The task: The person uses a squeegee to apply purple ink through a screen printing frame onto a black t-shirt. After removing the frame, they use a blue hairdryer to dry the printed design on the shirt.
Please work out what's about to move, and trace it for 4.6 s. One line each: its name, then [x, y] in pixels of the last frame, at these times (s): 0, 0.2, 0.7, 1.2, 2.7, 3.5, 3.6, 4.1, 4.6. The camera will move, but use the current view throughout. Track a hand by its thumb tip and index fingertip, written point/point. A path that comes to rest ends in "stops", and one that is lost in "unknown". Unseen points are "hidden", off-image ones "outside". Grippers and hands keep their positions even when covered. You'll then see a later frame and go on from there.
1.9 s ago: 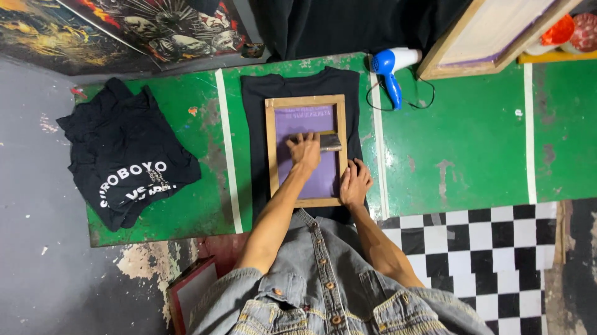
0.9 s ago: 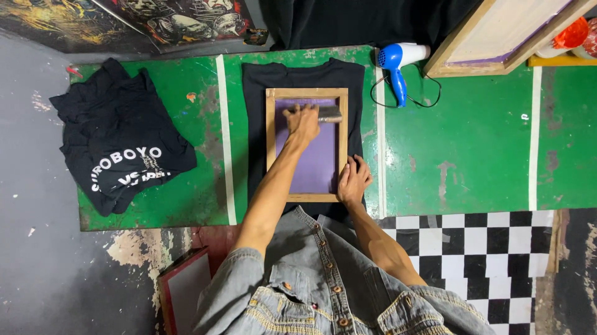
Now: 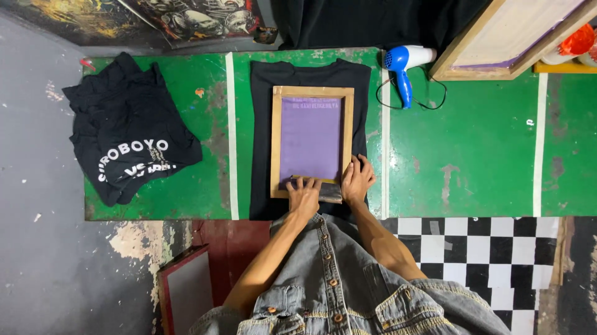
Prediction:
squeegee with yellow blade: [316, 190] [313, 182] [316, 108] [310, 115] stops
left hand: [314, 200]/[319, 180] [312, 191]/[318, 178] [311, 116]/[315, 100] [298, 149]/[303, 118] [275, 183]/[267, 174] [274, 184]/[263, 171] [275, 184]/[263, 171] [274, 156]/[264, 148] [278, 150]/[267, 138]
right hand: [352, 164]/[351, 156] [353, 163]/[352, 156] [351, 162]/[350, 154] [348, 163]/[350, 155] [341, 182]/[356, 174] [338, 183]/[353, 173] [337, 184]/[352, 173] [336, 161]/[354, 153] [332, 157]/[346, 149]

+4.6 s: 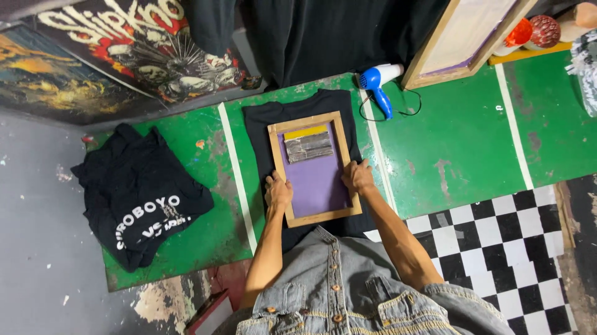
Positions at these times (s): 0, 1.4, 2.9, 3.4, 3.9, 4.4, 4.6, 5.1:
wooden printing frame with purple screen: [315, 169] [467, 159] [468, 153] [471, 142] stops
blue and white hairdryer: [376, 83] [376, 83] [376, 83] [376, 83] [383, 83] [380, 96] [369, 139] [320, 190]
left hand: [287, 182]/[274, 173] [437, 166]/[420, 157] [440, 165]/[420, 159] [411, 145]/[401, 142] [389, 168]/[384, 165] [385, 156]/[377, 153] [384, 144]/[375, 138] [337, 186]/[335, 184]
right hand: [338, 178]/[349, 168] [500, 165]/[507, 160] [500, 155]/[511, 150] [432, 139]/[434, 135] [388, 114]/[394, 106] [406, 119]/[405, 112] [405, 153]/[405, 140] [399, 192]/[399, 191]

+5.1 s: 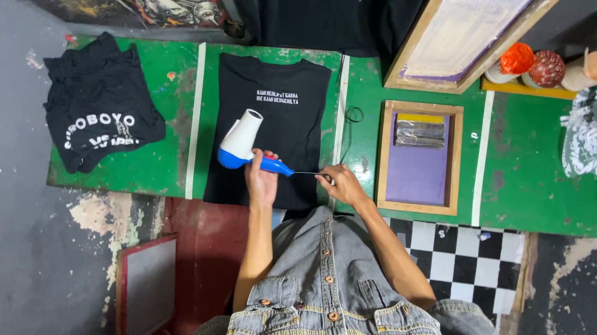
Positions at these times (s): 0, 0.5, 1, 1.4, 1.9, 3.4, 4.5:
blue and white hairdryer: [242, 151] [218, 162] [243, 143] [223, 123] [210, 116] [209, 107] [207, 99]
left hand: [258, 152]/[258, 150] [234, 161]/[234, 164] [257, 152]/[253, 152] [242, 130]/[237, 132] [228, 125]/[225, 128] [222, 118]/[221, 122] [221, 108]/[221, 113]
right hand: [319, 178]/[320, 178] [332, 170]/[334, 167] [308, 176]/[312, 165] [294, 167]/[303, 156] [277, 141]/[286, 127] [258, 118]/[267, 99] [256, 115]/[266, 98]

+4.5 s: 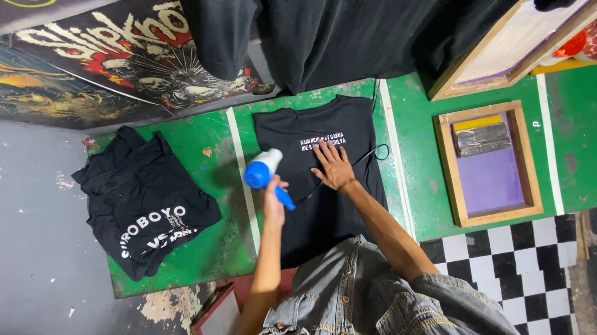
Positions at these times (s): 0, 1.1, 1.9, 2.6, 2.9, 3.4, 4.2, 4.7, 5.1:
blue and white hairdryer: [264, 174] [305, 184] [301, 183] [274, 178] [313, 176] [241, 178] [272, 170] [280, 169] [305, 177]
left hand: [277, 176]/[278, 180] [319, 190]/[318, 196] [316, 187]/[314, 193] [290, 181]/[287, 186] [327, 183]/[324, 187] [256, 175]/[255, 182] [288, 171]/[287, 177] [295, 172]/[292, 179] [317, 182]/[317, 190]
right hand: [311, 170]/[313, 147] [316, 172]/[314, 145] [306, 177]/[304, 150] [309, 169]/[312, 145] [308, 174]/[306, 149] [328, 162]/[333, 140] [315, 168]/[314, 148] [323, 164]/[328, 142] [326, 166]/[327, 142]

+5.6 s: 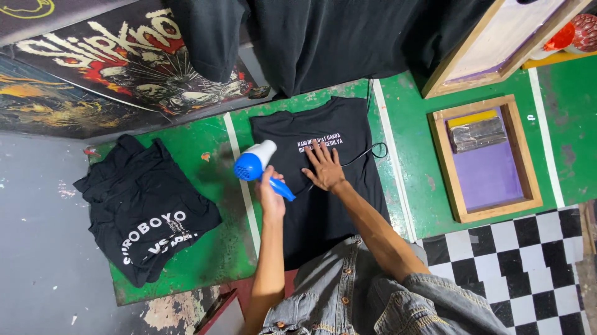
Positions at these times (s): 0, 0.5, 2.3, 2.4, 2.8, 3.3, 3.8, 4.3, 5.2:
blue and white hairdryer: [255, 167] [289, 164] [361, 154] [345, 157] [241, 175] [315, 157] [305, 162] [254, 169] [256, 167]
left hand: [271, 165]/[271, 172] [303, 170]/[302, 174] [351, 167]/[343, 170] [349, 167]/[341, 170] [261, 176]/[258, 182] [330, 167]/[320, 169] [317, 171]/[314, 177] [270, 174]/[271, 180] [273, 173]/[271, 178]
right hand: [302, 170]/[305, 147] [318, 163]/[319, 143] [344, 173]/[338, 169] [305, 172]/[302, 155] [333, 159]/[337, 140] [303, 173]/[303, 150] [324, 168]/[321, 148] [323, 164]/[325, 143] [340, 159]/[345, 139]

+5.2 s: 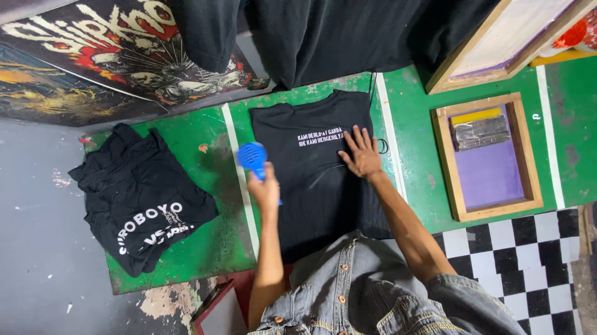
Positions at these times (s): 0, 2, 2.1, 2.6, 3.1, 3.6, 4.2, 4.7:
blue and white hairdryer: [253, 159] [294, 154] [260, 159] [295, 156] [364, 152] [240, 160] [379, 159] [267, 157]
left hand: [270, 165]/[268, 171] [307, 164]/[302, 169] [275, 166]/[274, 172] [309, 166]/[307, 169] [366, 167]/[360, 166] [258, 163]/[260, 169] [384, 176]/[374, 177] [281, 164]/[281, 171]
right hand: [338, 153]/[343, 132] [322, 169]/[321, 149] [329, 162]/[332, 141] [322, 164]/[326, 140] [312, 168]/[310, 146] [336, 153]/[343, 131] [296, 169]/[295, 146] [332, 157]/[337, 135]

